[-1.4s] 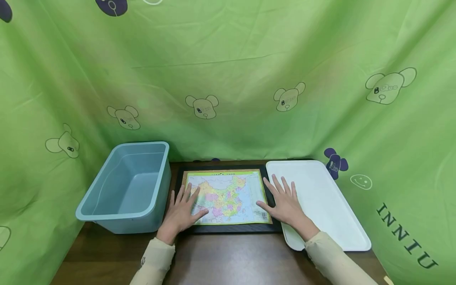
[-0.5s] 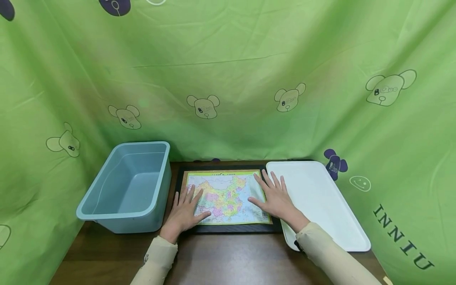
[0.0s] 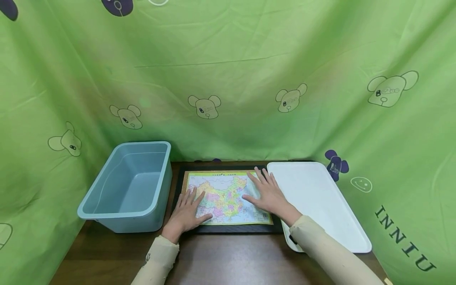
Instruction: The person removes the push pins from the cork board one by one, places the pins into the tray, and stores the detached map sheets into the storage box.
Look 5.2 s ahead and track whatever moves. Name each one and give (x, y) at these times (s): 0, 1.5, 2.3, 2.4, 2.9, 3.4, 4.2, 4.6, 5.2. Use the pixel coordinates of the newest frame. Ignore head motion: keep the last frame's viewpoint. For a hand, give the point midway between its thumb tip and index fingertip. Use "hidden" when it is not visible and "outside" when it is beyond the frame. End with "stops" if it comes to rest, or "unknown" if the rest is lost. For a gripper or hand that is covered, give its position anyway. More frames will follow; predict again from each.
right hand: (258, 184) (238, 181) (233, 179) stops

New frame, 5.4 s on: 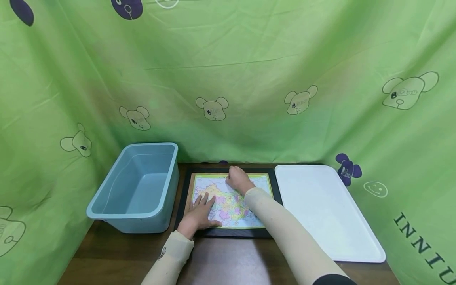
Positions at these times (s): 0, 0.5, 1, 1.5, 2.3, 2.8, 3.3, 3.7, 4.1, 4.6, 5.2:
right hand: (241, 178) (242, 178) (242, 178) (243, 179) (241, 178) (242, 179) (243, 179) (243, 179) (243, 179) (245, 180) (250, 180)

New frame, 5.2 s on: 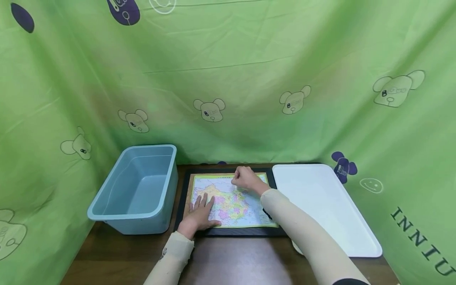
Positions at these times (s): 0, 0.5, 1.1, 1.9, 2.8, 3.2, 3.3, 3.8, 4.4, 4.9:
small metal push pin: (233, 180) (248, 181) (265, 181) (279, 184) (282, 187) (283, 188) (283, 188) hidden hidden hidden
right hand: (248, 180) (262, 180) (280, 181) (295, 184) (297, 188) (298, 189) (298, 189) (296, 188) (290, 194) (286, 198)

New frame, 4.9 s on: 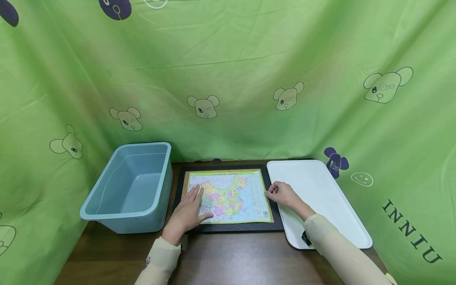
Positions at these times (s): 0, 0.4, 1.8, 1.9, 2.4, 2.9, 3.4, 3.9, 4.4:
left hand: (219, 201) (217, 198) (200, 184) (198, 183) (189, 182) (174, 183) (159, 183) (144, 185) (130, 187)

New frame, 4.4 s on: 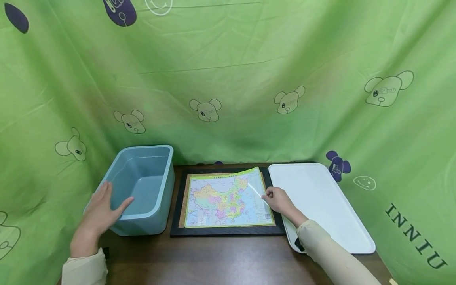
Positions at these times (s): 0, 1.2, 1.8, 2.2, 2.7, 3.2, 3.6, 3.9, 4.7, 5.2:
colorful map sheet with green border: (227, 199) (227, 195) (228, 195) (230, 191) (228, 185) (224, 181) (223, 181) (220, 180) (212, 181) (195, 184)
right hand: (277, 198) (277, 188) (278, 185) (279, 183) (280, 180) (279, 177) (278, 174) (274, 172) (267, 174) (248, 175)

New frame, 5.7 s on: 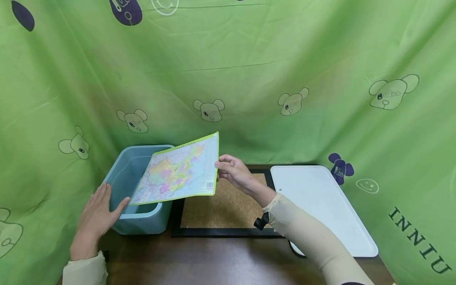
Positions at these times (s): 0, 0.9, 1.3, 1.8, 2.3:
colorful map sheet with green border: (179, 172) (161, 180) (158, 184) (155, 187) (153, 191)
right hand: (228, 164) (200, 168) (192, 172) (187, 173) unknown

